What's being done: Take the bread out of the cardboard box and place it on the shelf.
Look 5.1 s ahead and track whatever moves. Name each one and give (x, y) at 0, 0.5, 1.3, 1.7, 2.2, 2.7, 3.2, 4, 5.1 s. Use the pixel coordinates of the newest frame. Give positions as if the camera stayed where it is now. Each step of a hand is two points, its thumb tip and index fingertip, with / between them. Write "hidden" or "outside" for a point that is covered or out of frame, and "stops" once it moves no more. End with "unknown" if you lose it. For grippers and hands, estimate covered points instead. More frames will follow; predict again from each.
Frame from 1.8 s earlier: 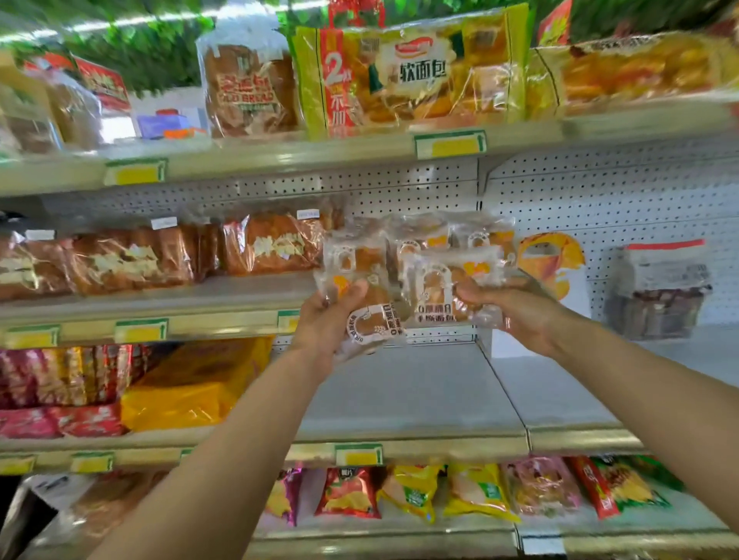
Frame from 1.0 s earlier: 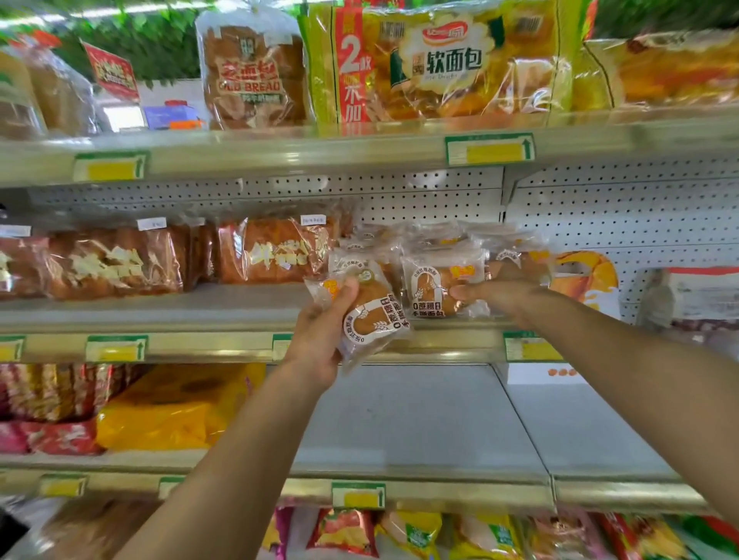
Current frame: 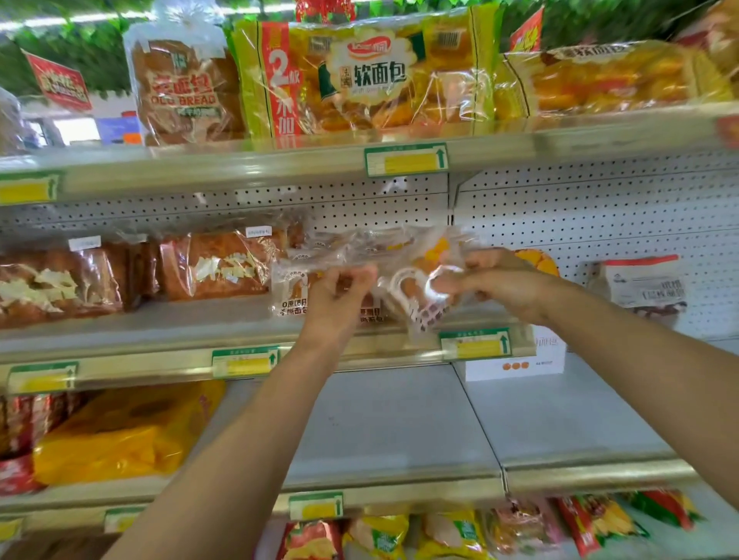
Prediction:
bread bun in clear wrapper: (420, 283) (473, 281) stops
bread bun in clear wrapper: (367, 294) (387, 291) (387, 290) (377, 293) stops
left hand: (376, 271)/(371, 278) (384, 301)/(368, 281) (387, 306)/(374, 299) (360, 422)/(353, 407) outside outside outside outside outside
right hand: (434, 289)/(428, 272) (478, 289)/(485, 284) (507, 294)/(512, 274) (446, 373)/(435, 355) (98, 520)/(74, 512) outside outside outside outside

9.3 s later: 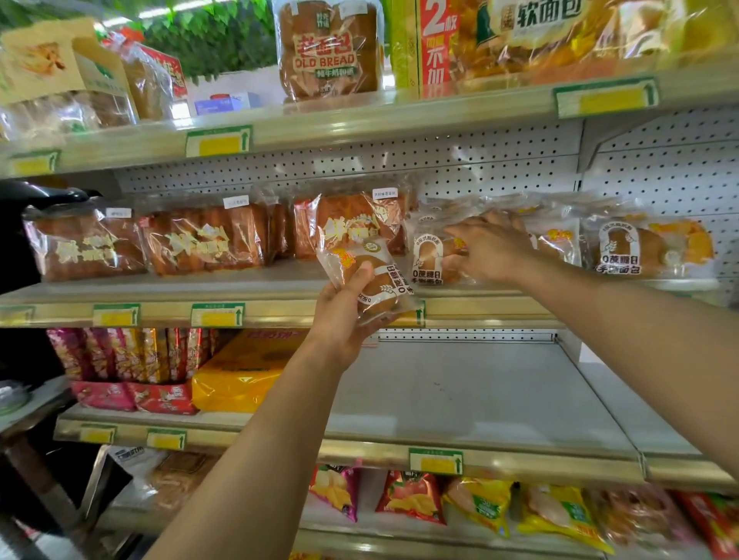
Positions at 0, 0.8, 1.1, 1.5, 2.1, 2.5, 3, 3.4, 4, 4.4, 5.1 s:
bread bun in clear wrapper: (647, 247) (647, 247) (647, 247) (636, 244) (622, 239) (619, 237) hidden hidden hidden hidden hidden
bread bun in clear wrapper: (372, 283) (459, 316) (538, 305) (656, 243) (706, 230) (692, 235) (648, 246) (648, 247) (680, 255) hidden hidden
left hand: (374, 269)/(366, 275) (470, 309)/(445, 296) (550, 299)/(520, 286) (609, 189)/(613, 200) (630, 254)/(627, 199) (628, 251)/(612, 201) (587, 217)/(611, 208) (584, 194)/(608, 191) (502, 248)/(503, 233) (284, 365)/(287, 354) outside
right hand: (442, 257)/(444, 220) (466, 335)/(437, 238) (541, 338)/(526, 269) (650, 278)/(668, 223) (710, 258)/(728, 216) (695, 263)/(710, 218) (640, 254)/(652, 226) (639, 254)/(663, 205) (555, 255)/(554, 267) (328, 344)/(329, 371) outside

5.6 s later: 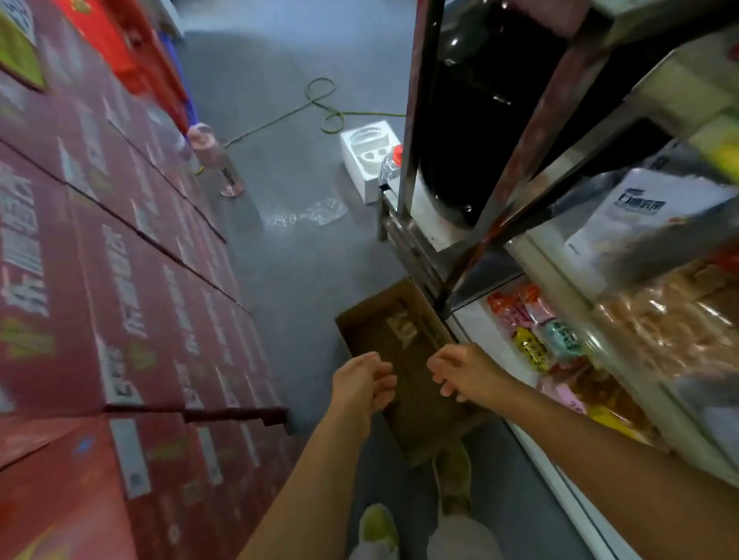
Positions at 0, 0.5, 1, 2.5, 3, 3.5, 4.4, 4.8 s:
bread bun in clear wrapper: (403, 329) (403, 329) (401, 327) (422, 344) (452, 337) (653, 467) hidden hidden
bread bun in clear wrapper: (377, 386) (377, 386) (385, 382) (397, 388) (399, 345) (499, 363) hidden hidden
left hand: (376, 361)/(379, 358) (396, 370)/(385, 370) (402, 383)/(372, 376) (387, 367)/(388, 377) (424, 329)/(416, 334) (570, 379)/(553, 377) unknown
right hand: (428, 360)/(426, 365) (416, 358)/(413, 356) (397, 343)/(403, 322) (417, 329)/(417, 338) (459, 338)/(458, 329) (707, 388)/(693, 383) unknown

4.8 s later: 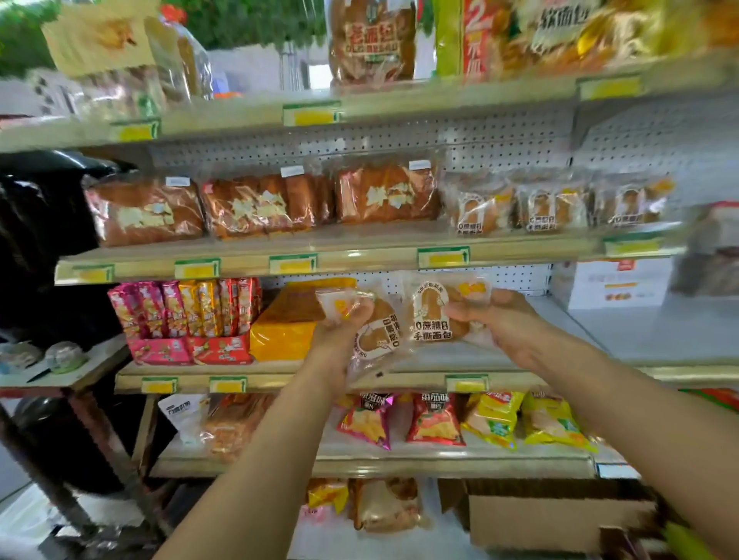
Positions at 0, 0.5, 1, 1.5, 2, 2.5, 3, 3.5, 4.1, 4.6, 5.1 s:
bread bun in clear wrapper: (482, 210) (482, 210) (482, 210) (482, 210) (482, 210) (482, 210) (460, 216) (460, 220) (446, 221) hidden hidden
bread bun in clear wrapper: (445, 309) (539, 214) (565, 193) (568, 197) (564, 198) (568, 196) (573, 187) stops
bread bun in clear wrapper: (367, 327) (442, 241) (478, 220) (490, 213) (485, 212) (487, 215) (525, 238) (555, 156) (510, 188) (489, 204) (483, 205)
left hand: (378, 304)/(370, 318) (449, 220)/(445, 228) (484, 201)/(478, 203) (494, 194)/(492, 198) (490, 192)/(486, 195) (476, 189)/(484, 199) (486, 185)/(486, 199) (488, 224)/(474, 186) (461, 208)/(462, 203) (475, 170)/(464, 170) (482, 210)/(461, 170)
right hand: (443, 311)/(448, 304) (535, 216)/(544, 214) (559, 193)/(574, 188) (556, 222)/(540, 172) (555, 221)/(532, 180) (544, 197)/(531, 179) (541, 228)/(528, 231) (559, 163)/(559, 153) (519, 190)/(534, 183) (496, 204)/(520, 166) (489, 221)/(486, 175)

